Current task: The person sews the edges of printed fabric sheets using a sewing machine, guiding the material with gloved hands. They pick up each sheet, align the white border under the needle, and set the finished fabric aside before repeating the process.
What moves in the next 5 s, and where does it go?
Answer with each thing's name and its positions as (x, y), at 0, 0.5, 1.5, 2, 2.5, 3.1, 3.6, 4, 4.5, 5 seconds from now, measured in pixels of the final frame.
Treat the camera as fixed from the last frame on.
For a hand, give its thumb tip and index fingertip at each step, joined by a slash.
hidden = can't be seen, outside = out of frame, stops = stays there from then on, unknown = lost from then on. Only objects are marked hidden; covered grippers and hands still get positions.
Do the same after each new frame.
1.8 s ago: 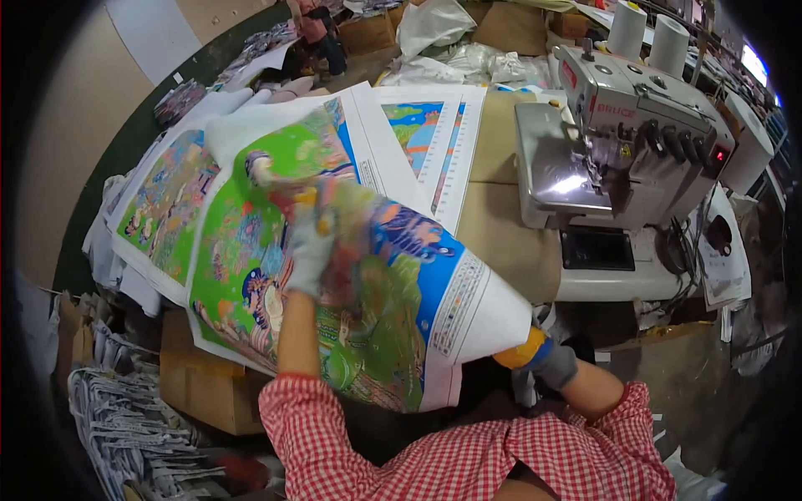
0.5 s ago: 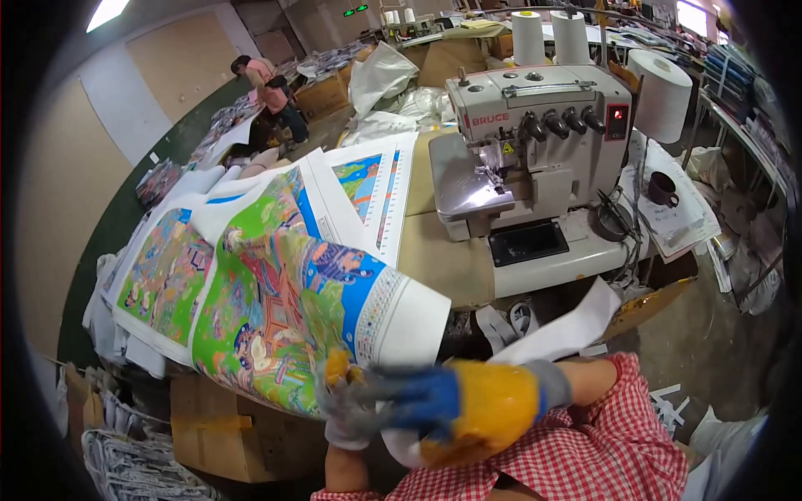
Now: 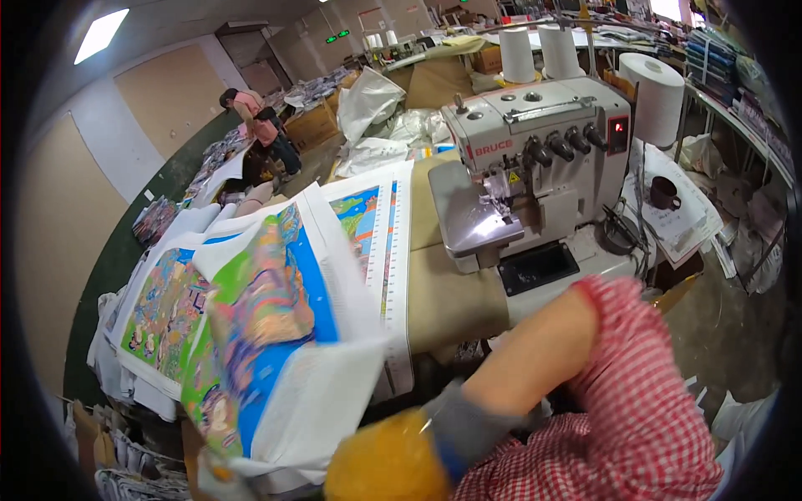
colorful printed fabric sheet: (276, 332) (275, 343) (284, 301) (299, 313) (343, 263) (331, 297) (313, 298) (313, 302) (217, 282) (310, 306)
white fabric edge strip: (552, 371) (545, 374) (503, 351) (507, 351) (547, 349) (500, 347) (487, 350) (479, 383) (600, 371) (662, 355)
left hand: (219, 463)/(210, 457) (137, 361)/(127, 353) (434, 369)/(435, 346) (187, 355)/(185, 350) (165, 225)/(157, 230) (476, 349)/(469, 309) (455, 332)/(447, 313) (395, 334)/(388, 329) (208, 310)/(204, 305) (379, 219)/(366, 207)
right hand: outside (667, 315)/(666, 308) (442, 358)/(428, 369) (606, 345)/(604, 333) (628, 393)/(635, 385) (516, 384)/(526, 355) (490, 371)/(476, 357) (467, 399)/(463, 394) (691, 364)/(694, 354) (660, 342)/(666, 307)

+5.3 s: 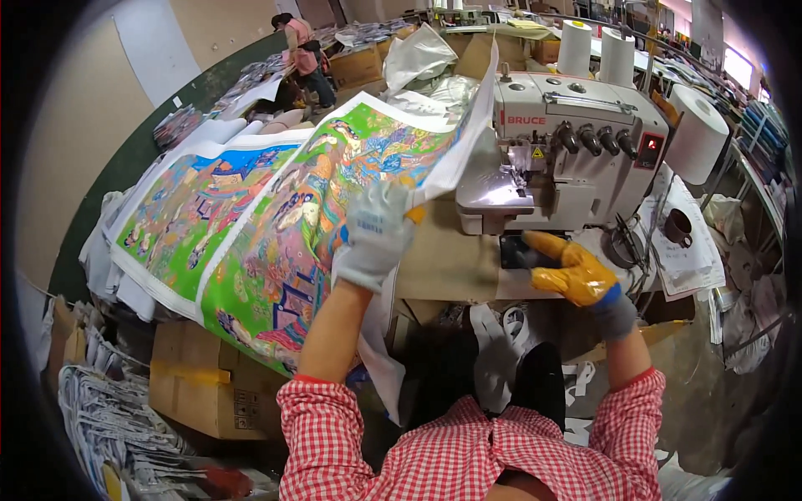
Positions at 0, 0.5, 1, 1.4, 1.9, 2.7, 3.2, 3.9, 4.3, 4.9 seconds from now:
colorful printed fabric sheet: (320, 225) (335, 248) (371, 273) (373, 328) (350, 320) (363, 312) (369, 365) (422, 282) (410, 301) (419, 295)
left hand: (411, 216)/(407, 195) (437, 354)/(435, 351) (457, 411)/(465, 401) (294, 328)/(267, 318) (348, 290)/(328, 277) (386, 286)/(375, 269) (243, 350)/(236, 334) (437, 172)/(435, 157) (499, 241)/(502, 205) (505, 230)/(502, 197)
right hand: (539, 280)/(535, 239) (514, 217)/(514, 185) (493, 292)/(512, 246) (506, 319)/(510, 288) (402, 331)/(407, 268) (448, 317)/(450, 285) (480, 359)/(465, 338) (505, 284)/(498, 265) (486, 288)/(478, 266) (494, 285)/(484, 264)

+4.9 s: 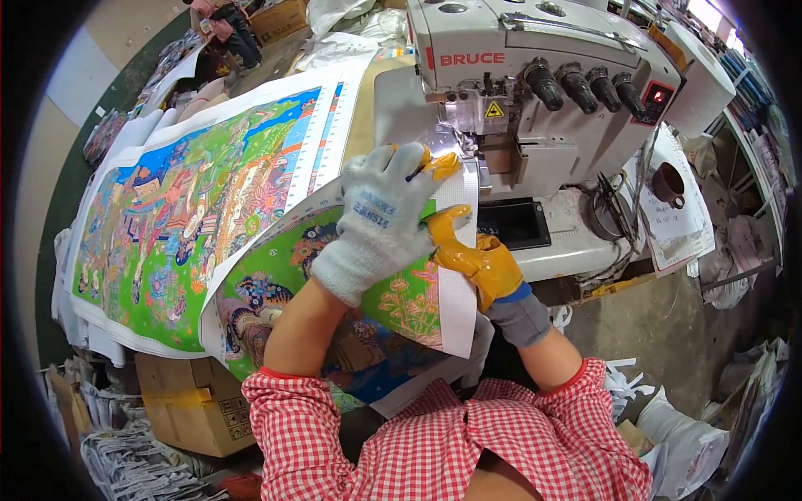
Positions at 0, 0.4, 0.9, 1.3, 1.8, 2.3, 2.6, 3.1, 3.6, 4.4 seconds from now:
colorful printed fabric sheet: (351, 319) (352, 315) (335, 300) (348, 305) (339, 326) (267, 347) (300, 350) (299, 287) (304, 256) (268, 279)
left hand: (455, 218)/(447, 169) (453, 198)/(441, 155) (334, 415)/(303, 409) (293, 335)/(285, 321) (264, 355)/(258, 347) (75, 371)/(72, 349) (138, 365)/(129, 360) (135, 276)/(123, 268) (326, 310)/(291, 276) (133, 363)/(131, 351)
right hand: (449, 281)/(432, 256) (453, 252)/(436, 230) (440, 346)/(433, 324) (450, 334)/(456, 324) (519, 421)/(535, 361) (496, 426)/(485, 394) (474, 462)/(454, 445) (464, 386)/(447, 357) (443, 292)/(436, 277) (465, 385)/(454, 352)

